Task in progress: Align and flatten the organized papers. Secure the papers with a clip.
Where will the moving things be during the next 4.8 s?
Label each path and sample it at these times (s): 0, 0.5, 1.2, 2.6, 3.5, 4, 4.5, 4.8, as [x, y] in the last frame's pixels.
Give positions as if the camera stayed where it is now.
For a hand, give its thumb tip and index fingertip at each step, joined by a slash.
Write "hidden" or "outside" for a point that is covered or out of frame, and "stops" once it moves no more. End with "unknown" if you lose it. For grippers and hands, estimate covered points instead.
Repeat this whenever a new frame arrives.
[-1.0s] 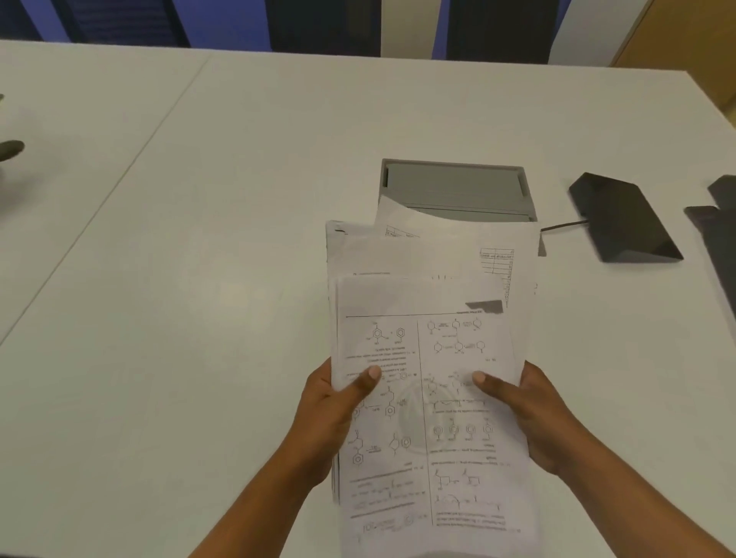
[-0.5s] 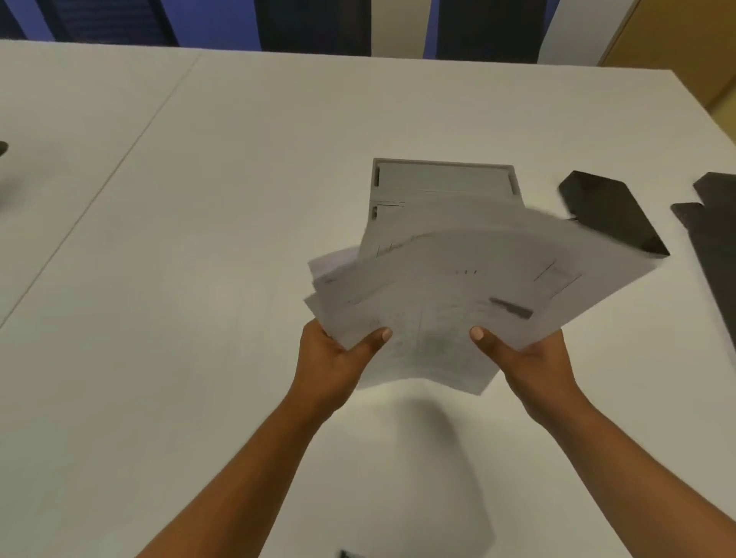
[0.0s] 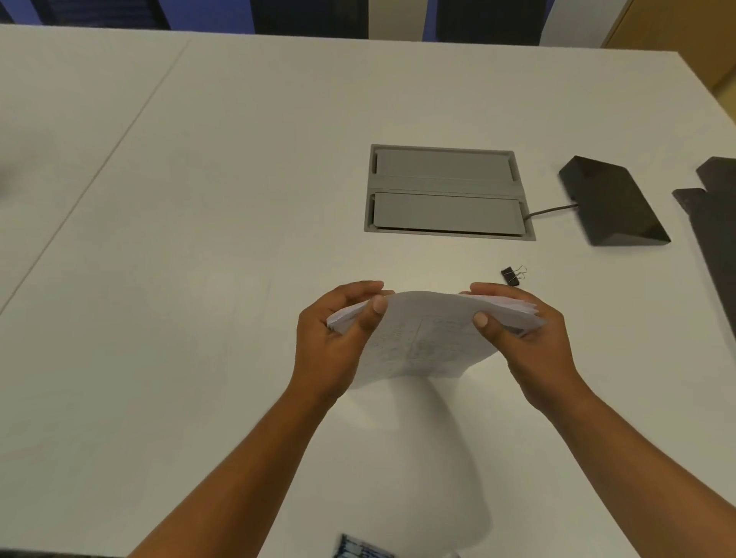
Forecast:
stack of printed papers: [423, 334] [425, 334] [430, 335] [457, 294] [450, 309] [433, 351] [427, 353] [421, 350]
left hand: [379, 296]/[384, 284] [393, 325]/[388, 301] [348, 323]/[333, 294] [409, 273]/[311, 201] [408, 300]/[411, 278] [392, 277]/[402, 273] [390, 284]/[391, 279] [384, 289]/[378, 285]
right hand: [472, 313]/[475, 292] [460, 342]/[464, 310] [484, 381]/[480, 352] [505, 304]/[500, 291] [479, 320]/[494, 291] [475, 342]/[464, 328] [518, 270]/[528, 271] [512, 271]/[516, 270]

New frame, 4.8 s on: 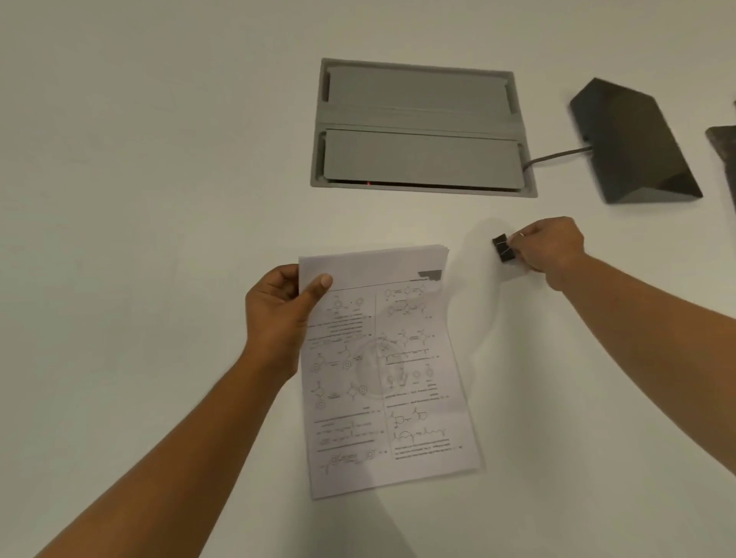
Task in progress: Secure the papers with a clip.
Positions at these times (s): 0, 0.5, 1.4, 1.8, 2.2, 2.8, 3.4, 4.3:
stack of printed papers: [382, 366] [373, 361] [371, 357] [373, 353] [374, 348] [379, 327] [378, 301] [371, 295]
black binder clip: [504, 247] [438, 258] [368, 245] [358, 235] [357, 243] [331, 225] [332, 199] [333, 199]
left hand: [328, 278]/[320, 272] [332, 271]/[321, 274] [347, 262]/[335, 267] [349, 261]/[337, 267] [348, 260]/[330, 269] [315, 242]/[302, 249] [316, 287]/[317, 277] [319, 315]/[296, 274]
right hand: [508, 240]/[513, 240] [452, 255]/[458, 253] [380, 246]/[385, 242] [371, 237]/[376, 229] [364, 249]/[373, 240] [451, 301]/[437, 305] [442, 284]/[431, 277] [434, 314]/[448, 281]

